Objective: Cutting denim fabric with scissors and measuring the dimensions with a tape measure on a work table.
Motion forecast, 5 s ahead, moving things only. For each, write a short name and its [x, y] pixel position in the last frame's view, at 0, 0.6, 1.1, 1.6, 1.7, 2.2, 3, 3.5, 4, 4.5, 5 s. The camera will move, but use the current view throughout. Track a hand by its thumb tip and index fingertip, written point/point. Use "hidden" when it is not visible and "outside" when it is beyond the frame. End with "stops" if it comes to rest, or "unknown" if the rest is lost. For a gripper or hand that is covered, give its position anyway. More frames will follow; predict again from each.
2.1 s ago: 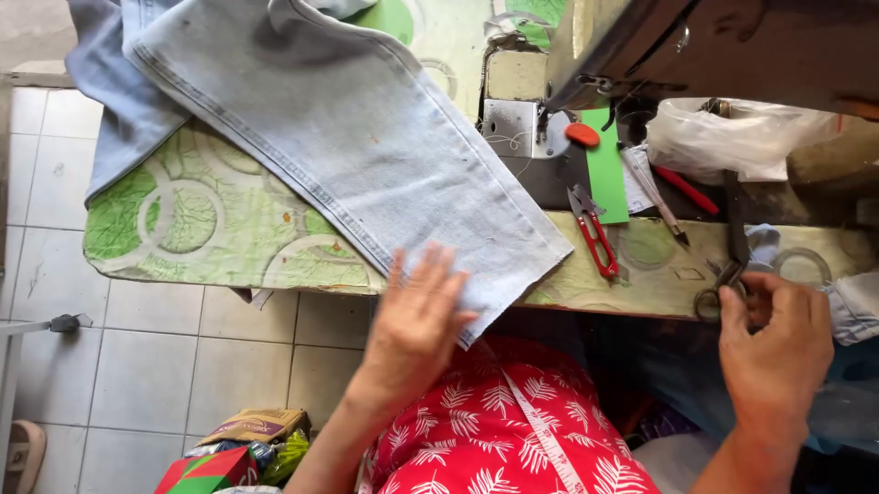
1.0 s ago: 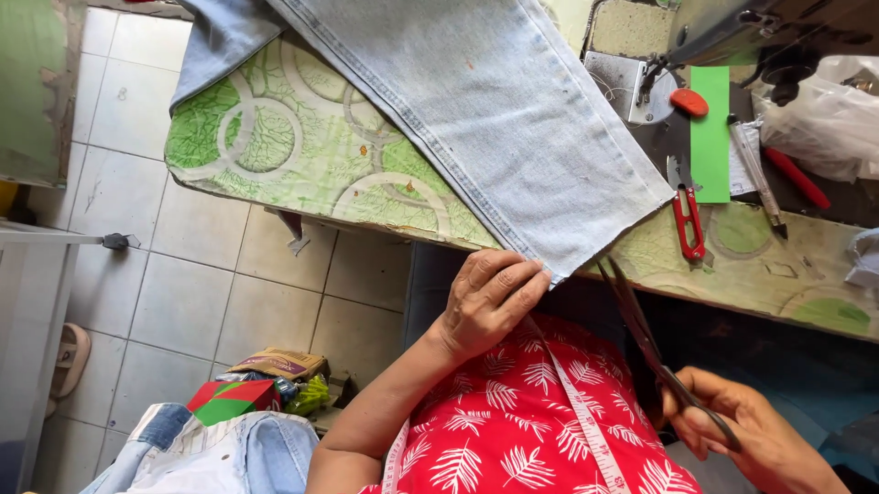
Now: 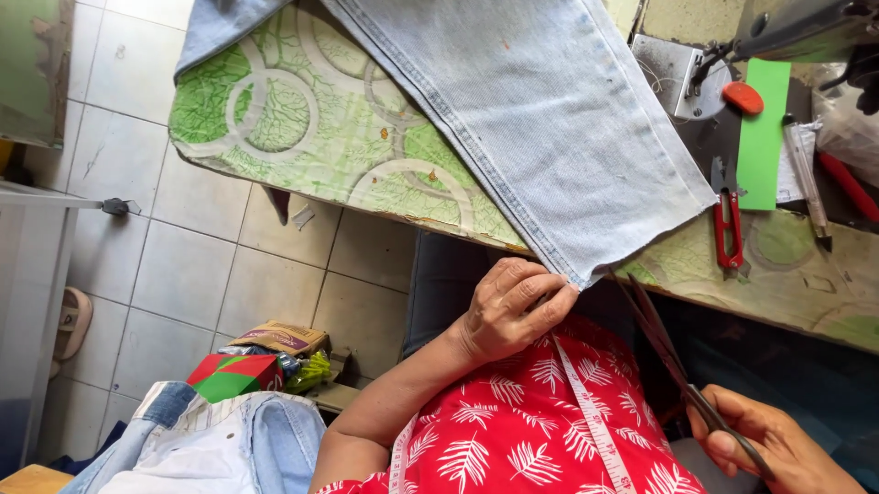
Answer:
light blue jeans: [519, 85] [519, 88] [517, 92] [486, 49] [492, 55] [507, 88] [506, 76] [503, 84] stops
large black scissors: [685, 384] [671, 372] [636, 349] [643, 336] [644, 333] [617, 322] [597, 296] [574, 281] [564, 262] [548, 241] [527, 223]
left hand: [570, 288]/[574, 292] [560, 293]/[567, 290] [567, 296]/[572, 294] [561, 298]/[562, 296] [561, 301]/[563, 298] [562, 297]/[565, 296] [558, 300]/[560, 300] [555, 306]/[561, 304] [558, 308]/[564, 308] [563, 311]/[567, 313] [566, 313]/[567, 315]
right hand: [709, 437]/[709, 445] [686, 418]/[696, 431] [648, 397]/[664, 409] unknown

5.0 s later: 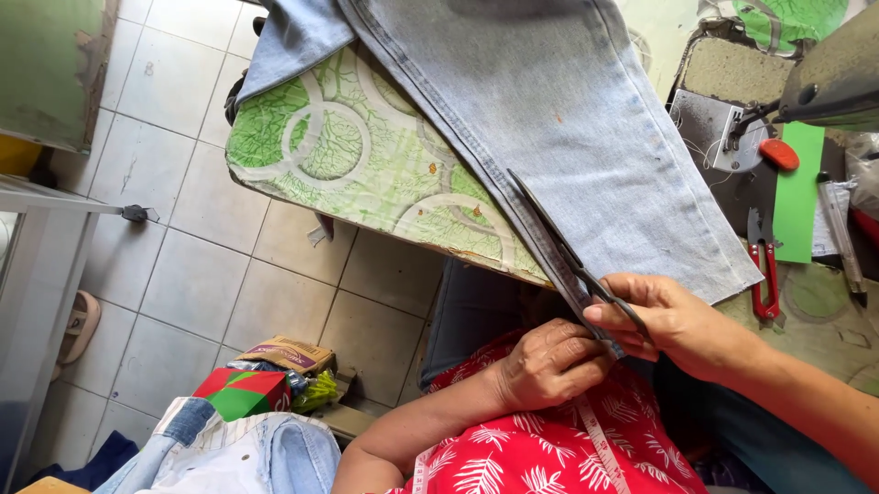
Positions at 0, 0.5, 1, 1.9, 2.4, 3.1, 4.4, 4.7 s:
light blue jeans: [559, 134] [560, 135] [563, 133] [580, 148] [593, 165] [594, 168] [606, 87] [511, 124]
large black scissors: [577, 268] [562, 248] [547, 230] [618, 292] [861, 266] [843, 245] stops
left hand: [609, 358]/[610, 359] [609, 362]/[609, 362] [606, 362]/[606, 367] [586, 366]/[588, 375] [560, 299]/[599, 279] [573, 303]/[601, 279] [616, 312]/[715, 297] [501, 333]/[579, 298]
right hand: [588, 315]/[622, 325] [572, 291]/[602, 301] [552, 270]/[589, 276] [639, 339]/[681, 355] [849, 323]/[878, 319] [686, 313]/[708, 296] [597, 132]/[582, 104] [717, 180]/[655, 146]

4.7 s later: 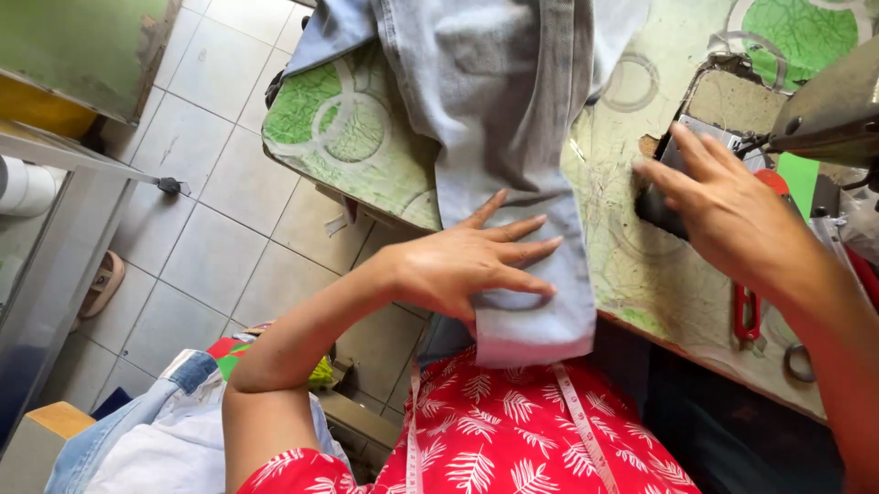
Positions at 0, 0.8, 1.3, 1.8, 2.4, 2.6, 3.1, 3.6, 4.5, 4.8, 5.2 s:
light blue jeans: [501, 117] [507, 104] [515, 110] [528, 84] [526, 97] stops
pink tape measure: [584, 428] [584, 428] [584, 428] [584, 428] [584, 428] [588, 439] [600, 389] [615, 326] [707, 258] [709, 254] [643, 379]
left hand: [481, 314]/[555, 289] [539, 220]/[561, 166] [530, 216]/[498, 119] [539, 180]/[513, 106] [548, 337]/[569, 284] outside [593, 449]/[629, 389] [537, 334]/[533, 326] [495, 158]/[521, 162] [527, 167]/[542, 160] [510, 318]/[530, 302]
right hand: [696, 196]/[642, 158] [588, 177]/[561, 174] [556, 179]/[561, 110] [548, 180]/[546, 120] [632, 350]/[627, 299] [562, 386]/[558, 359] [547, 400]/[533, 357] [725, 333]/[709, 324] [610, 149]/[609, 152] [619, 146]/[616, 153] [647, 347]/[629, 325]

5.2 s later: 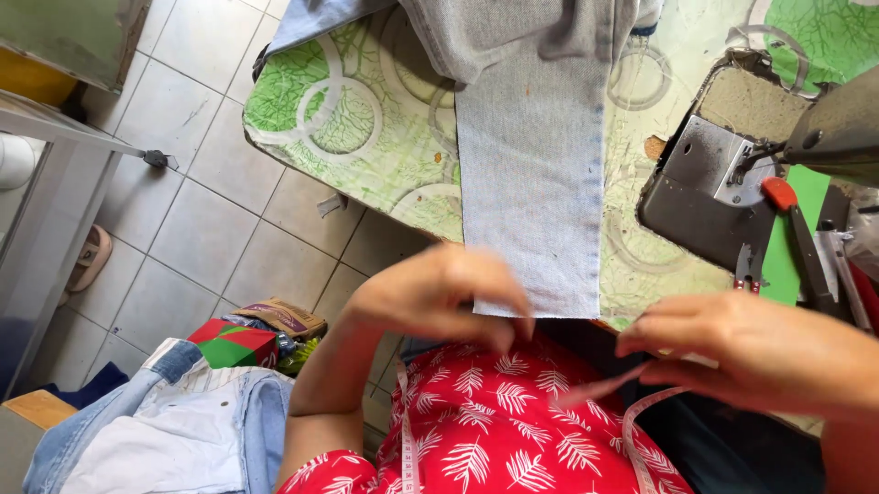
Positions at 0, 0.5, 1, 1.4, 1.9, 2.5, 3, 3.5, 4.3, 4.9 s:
pink tape measure: [635, 405] [702, 355] [673, 449] [593, 421] [643, 358] [676, 328] [676, 304] [675, 302] [662, 287] [658, 265]
left hand: [500, 339]/[521, 322] outside [456, 410]/[465, 405] [545, 342]/[549, 338] [511, 241]/[510, 245] [546, 196]/[543, 195] [531, 202]/[544, 190] [574, 221]/[561, 176] [575, 220]/[550, 166] [563, 179]/[537, 116]
right hand: [641, 371]/[623, 346] [607, 450]/[557, 414] outside [584, 390]/[575, 315] [677, 270]/[674, 264] [603, 205]/[600, 200] [616, 172]/[619, 179] [612, 173]/[617, 182] [621, 141]/[617, 141] [619, 90]/[614, 90]

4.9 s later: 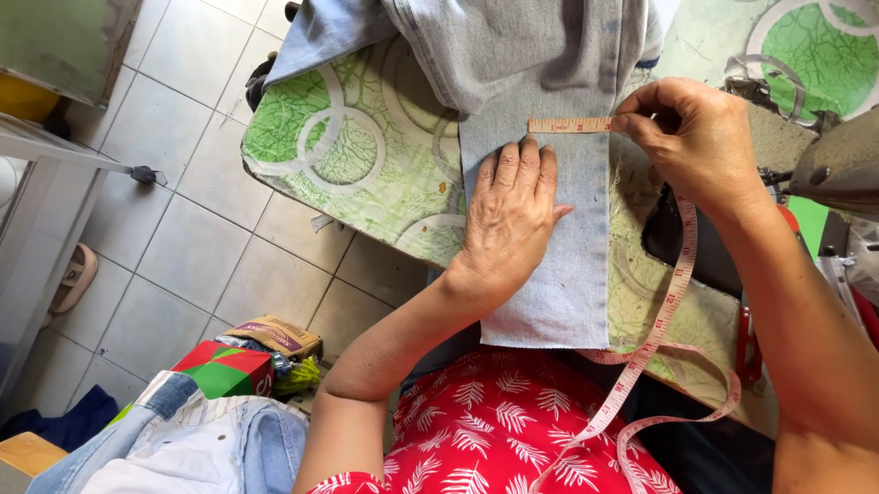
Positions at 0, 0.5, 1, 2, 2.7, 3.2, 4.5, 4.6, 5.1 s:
pink tape measure: [673, 299] [669, 293] [674, 288] [678, 287] [664, 306] [661, 287] [641, 295] [646, 292] [642, 306]
orange tailor's chalk: [788, 218] [788, 218] [788, 218] [788, 218] [775, 213] hidden [539, 92] [602, 94] hidden
left hand: [571, 206]/[545, 147] [582, 199]/[555, 125] [578, 192]/[553, 124] [578, 189]/[557, 124] [574, 191]/[557, 131] [572, 191]/[551, 131] [569, 189]/[546, 124] [571, 189]/[547, 128] [572, 190]/[554, 131]
right hand: [626, 120]/[622, 120] [615, 117]/[614, 110] [612, 116]/[596, 98] [620, 114]/[599, 98] [781, 227]/[783, 221] [688, 258]/[694, 257] [542, 96]/[539, 76] [597, 78]/[592, 81] [624, 131]/[638, 124]

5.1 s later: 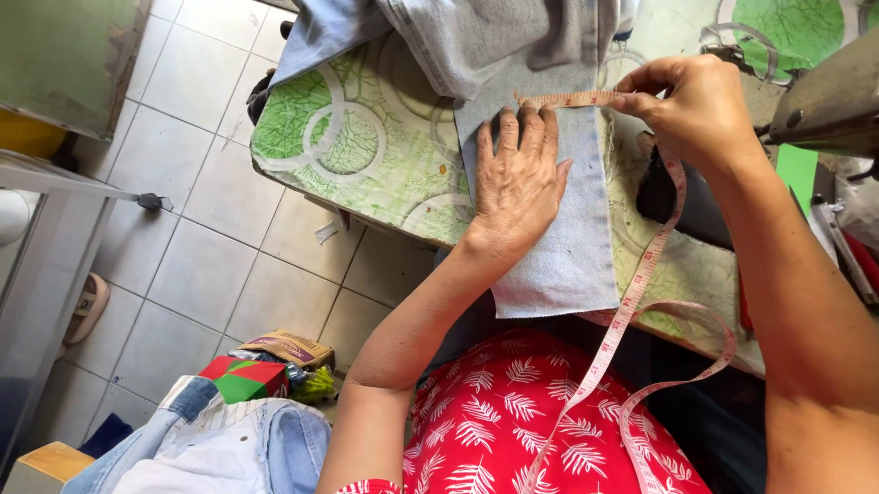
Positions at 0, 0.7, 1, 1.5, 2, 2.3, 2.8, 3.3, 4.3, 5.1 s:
pink tape measure: [646, 268] [635, 307] [634, 307] [632, 308] [645, 294] [632, 302] [627, 303] [646, 297] [626, 349] [622, 348]
left hand: [568, 162]/[545, 106] [579, 239]/[559, 189] [591, 248]/[566, 191] [605, 252]/[577, 185] [618, 256]/[580, 185] [623, 262]/[573, 191] [621, 261]/[574, 189] [622, 261]/[580, 186] [606, 310]/[583, 264] [598, 308]/[560, 248]
right hand: [611, 101]/[624, 95] [621, 178]/[625, 196] [623, 178]/[627, 193] [621, 178]/[625, 195] [621, 155]/[624, 147] [540, 179]/[541, 168] [530, 175]/[532, 164] [619, 155]/[642, 149] [622, 233]/[626, 239] [636, 209]/[632, 188]

